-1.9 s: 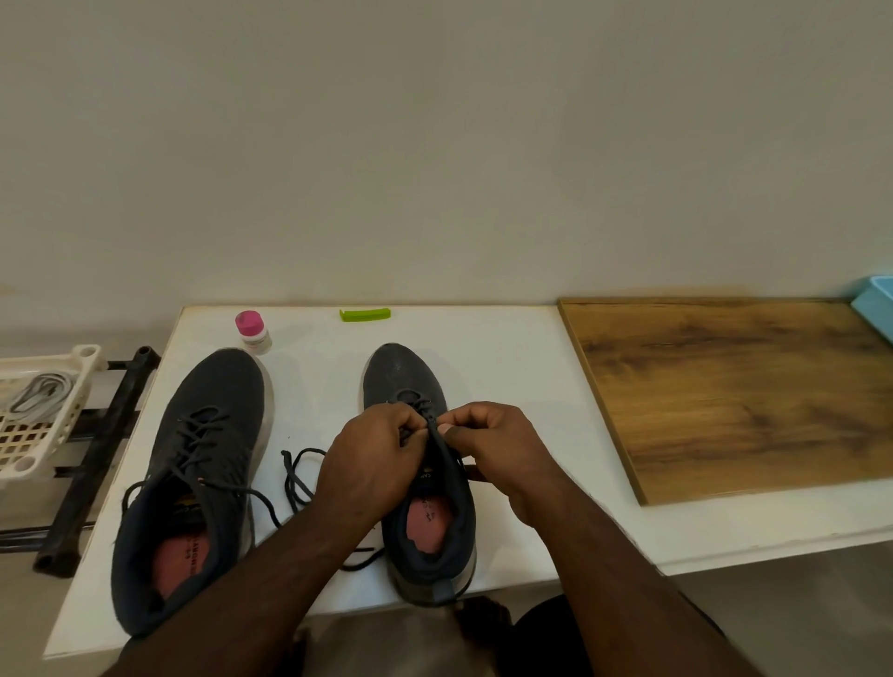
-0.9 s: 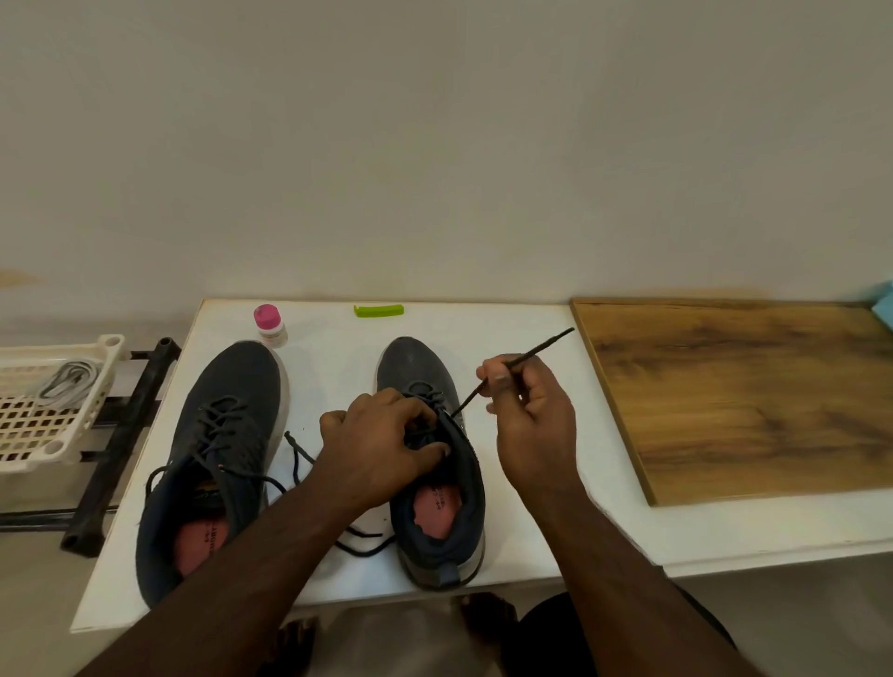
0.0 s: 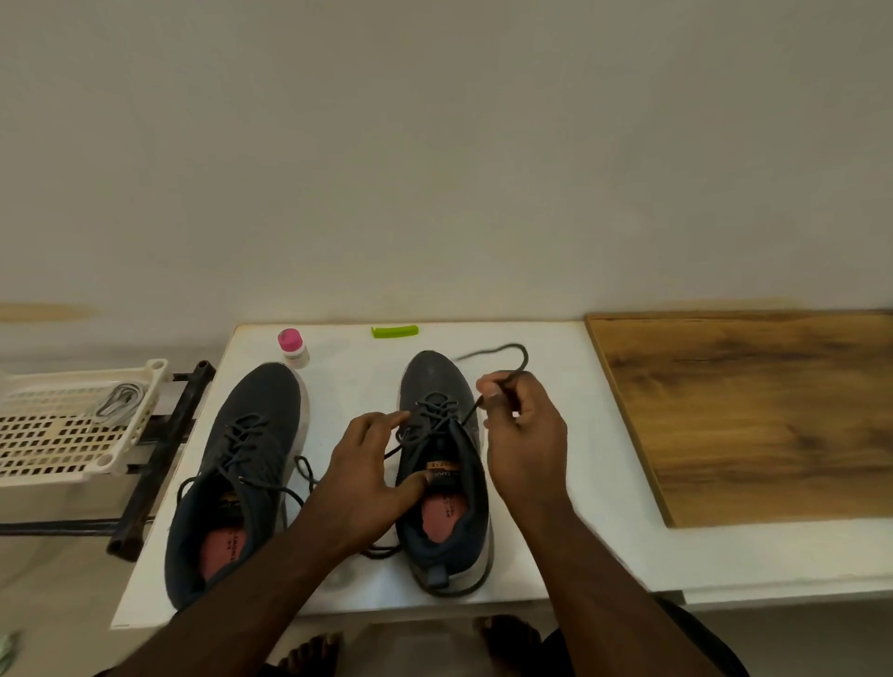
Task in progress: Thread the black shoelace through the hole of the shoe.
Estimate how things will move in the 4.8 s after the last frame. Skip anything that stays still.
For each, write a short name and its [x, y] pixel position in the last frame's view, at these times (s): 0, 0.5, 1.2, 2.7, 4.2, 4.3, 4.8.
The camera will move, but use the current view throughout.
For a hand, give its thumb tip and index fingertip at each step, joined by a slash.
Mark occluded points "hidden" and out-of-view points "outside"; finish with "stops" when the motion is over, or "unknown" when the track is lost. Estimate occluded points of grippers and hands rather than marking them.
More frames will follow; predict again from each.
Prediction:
black shoelace: [463, 422] [469, 421] [439, 403] [429, 428] [409, 423] [412, 424] [416, 426]
left hand: [434, 474]/[413, 410] [415, 453]/[412, 401] [405, 383]/[418, 374] [412, 439]/[411, 449] [386, 408]/[395, 414] [362, 383]/[374, 385] [390, 426]/[391, 443]
right hand: [486, 386]/[479, 384] [541, 371]/[530, 372] [459, 401]/[441, 396] [439, 433]/[427, 429] [405, 449]/[410, 444] [384, 485]/[384, 454] [391, 476]/[391, 458]

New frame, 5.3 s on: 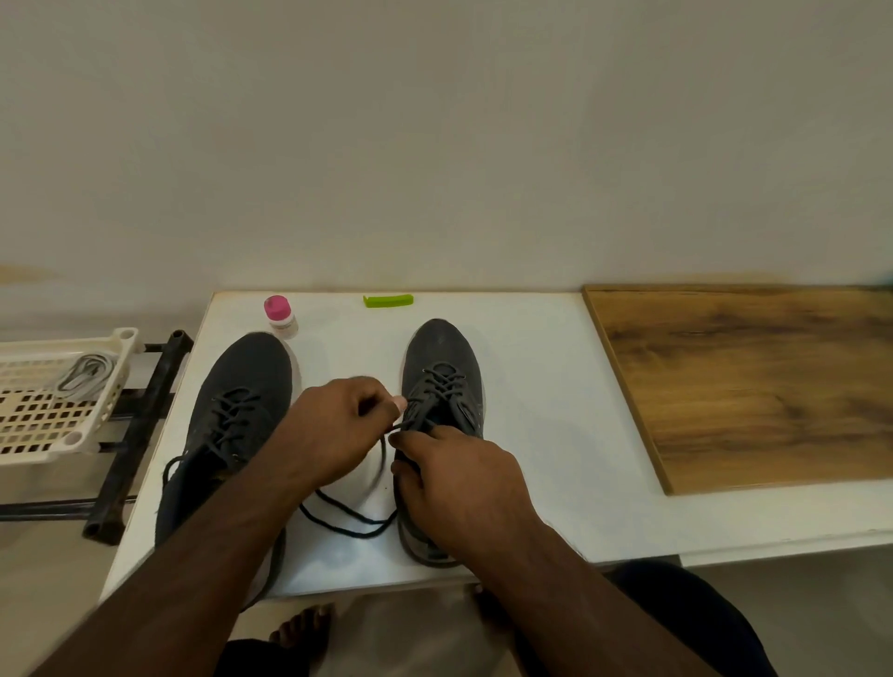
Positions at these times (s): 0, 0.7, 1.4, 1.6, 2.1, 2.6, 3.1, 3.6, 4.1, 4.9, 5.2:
black shoelace: [419, 402] [415, 401] [429, 381] [435, 384] [429, 386] [424, 379] [432, 380] [446, 387] stops
left hand: [403, 394]/[388, 423] [383, 391]/[375, 444] [433, 391]/[418, 374] [454, 421]/[455, 415] [382, 330]/[409, 374] [384, 363]/[391, 373] [374, 349]/[383, 329] [434, 392]/[444, 393] [443, 424]/[444, 426] stops
right hand: [401, 449]/[391, 431] [406, 448]/[395, 433] [450, 370]/[446, 356] [458, 373]/[455, 345] [418, 438]/[383, 416] [441, 392]/[448, 341] [470, 382]/[457, 371] [462, 401]/[466, 381] [456, 428]/[462, 423] [470, 428]/[470, 427] [473, 428]/[470, 426]

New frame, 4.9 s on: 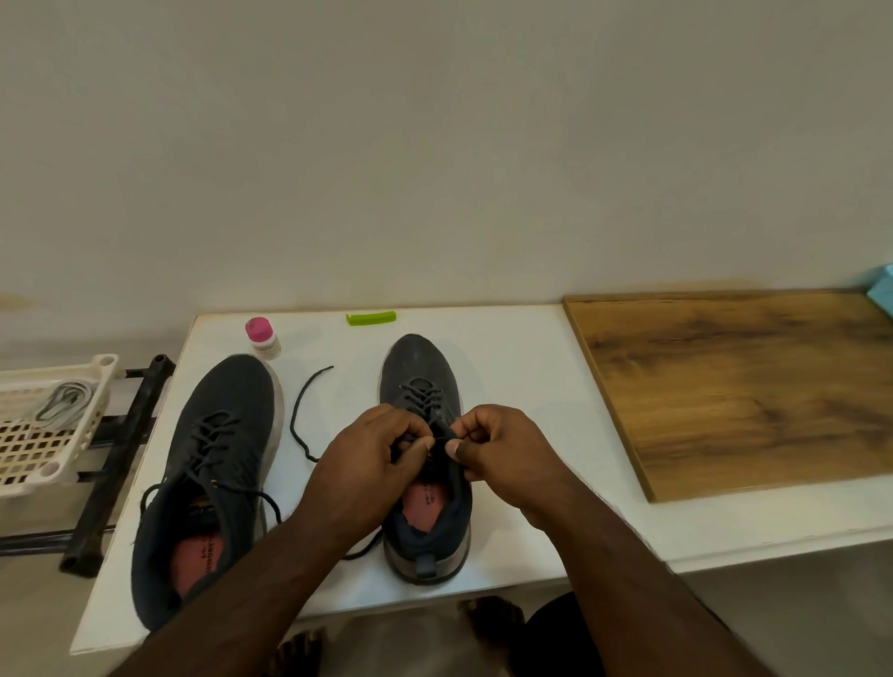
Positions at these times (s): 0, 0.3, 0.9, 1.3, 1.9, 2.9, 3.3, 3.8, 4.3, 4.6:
black shoelace: [423, 406] [422, 405] [426, 406] [422, 408] [420, 410] [422, 413] [421, 412] [425, 416] [435, 444] [438, 468]
left hand: [427, 442]/[429, 443] [428, 440]/[426, 445] [430, 444]/[414, 407] [424, 447]/[378, 377] [419, 438]/[394, 415] [388, 433]/[396, 437] [389, 438]/[395, 439] [371, 399]/[389, 398] [363, 359]/[420, 320] [389, 276]/[426, 270]
right hand: [451, 443]/[451, 442] [454, 443]/[451, 442] [473, 406]/[463, 410] [468, 417]/[457, 409] [472, 421]/[457, 413] [465, 436]/[448, 431] [452, 438]/[442, 429] [487, 379]/[465, 384] [489, 270]/[468, 283] [505, 196]/[478, 204]

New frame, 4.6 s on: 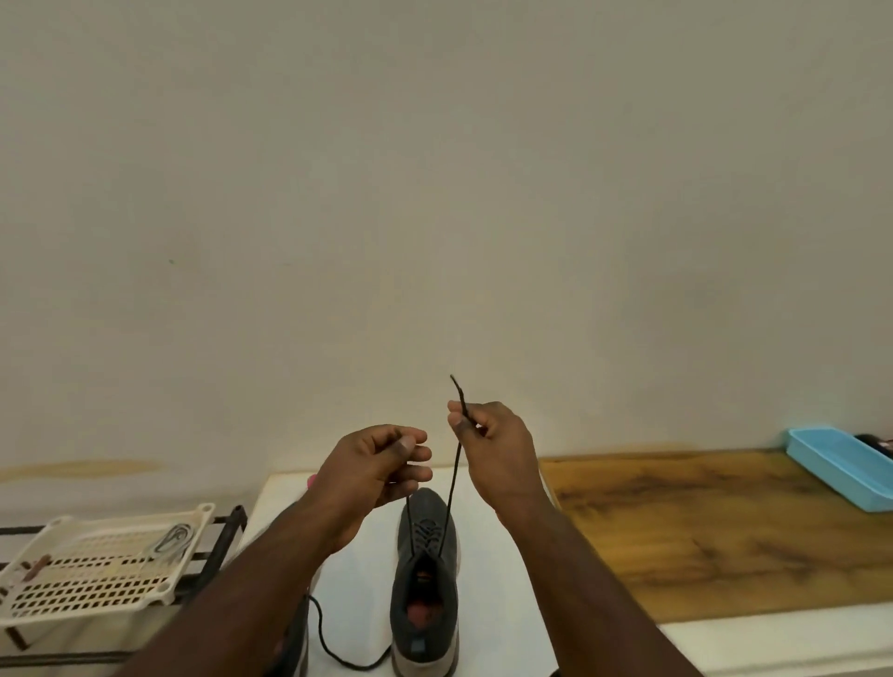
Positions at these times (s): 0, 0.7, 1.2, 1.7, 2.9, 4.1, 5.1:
black shoelace: [428, 530] [438, 491] [433, 481] [434, 481] [425, 544] stops
left hand: [409, 441]/[425, 438] [420, 377]/[427, 375] [419, 370]/[430, 368] [425, 366]/[432, 363] [379, 547]/[391, 534] [404, 522]/[414, 520] [405, 526]/[415, 527]
right hand: [454, 409]/[445, 412] [433, 385]/[441, 383] [426, 379]/[425, 377] [429, 384]/[435, 377] [468, 529]/[461, 522] [444, 530]/[435, 525] [437, 530]/[433, 531]

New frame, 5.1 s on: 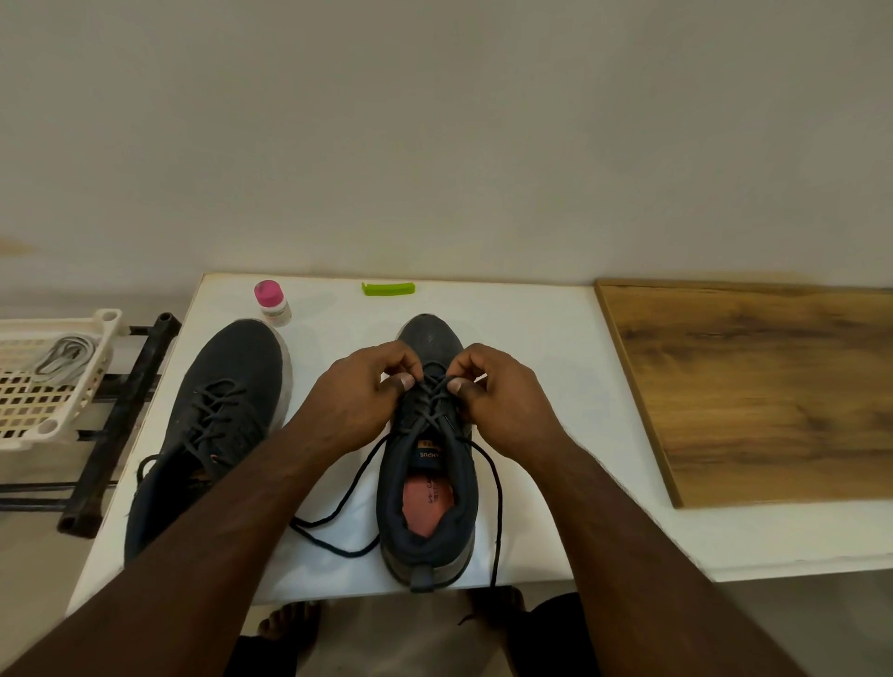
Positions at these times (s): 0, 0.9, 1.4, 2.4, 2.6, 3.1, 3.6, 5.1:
left hand: [405, 373]/[420, 379] [411, 379]/[422, 377] [404, 371]/[411, 376] [417, 382]/[430, 368] [412, 383]/[425, 380] [406, 375]/[420, 371] [409, 371]/[418, 369] [408, 399]/[420, 395]
right hand: [454, 382]/[449, 385] [464, 378]/[457, 379] [465, 378]/[455, 380] [458, 379]/[452, 384] [455, 384]/[449, 381] [454, 389]/[446, 391] [454, 388]/[445, 384] [447, 405]/[436, 391]

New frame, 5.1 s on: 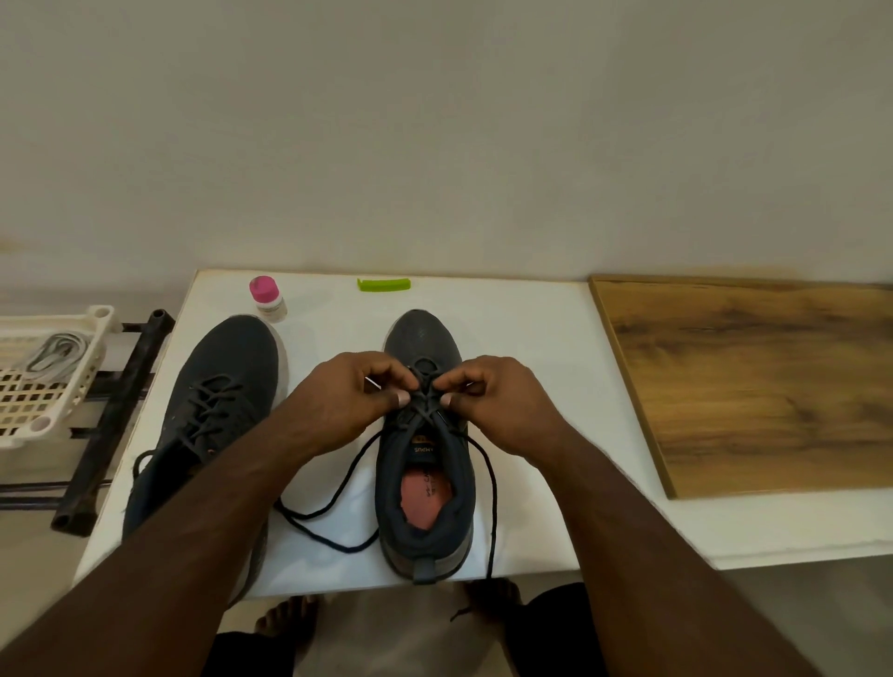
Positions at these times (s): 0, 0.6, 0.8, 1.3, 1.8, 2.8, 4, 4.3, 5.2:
dark grey sneaker with red insole: [424, 444] [414, 441] [417, 443] [416, 442] [420, 438] [419, 437] [422, 425] stops
left hand: [405, 393]/[417, 389] [404, 382]/[410, 381] [410, 385]/[416, 388] [404, 380]/[410, 382] [404, 372]/[406, 377] [401, 377]/[404, 380] [402, 390]/[415, 382] [404, 378]/[415, 382] [403, 377]/[412, 379]
right hand: [444, 399]/[433, 385] [443, 395]/[434, 391] [447, 390]/[442, 393] [448, 388]/[442, 388] [446, 379]/[442, 384] [441, 379]/[436, 386] [451, 390]/[434, 378] [442, 378]/[433, 384] [442, 382]/[430, 382]

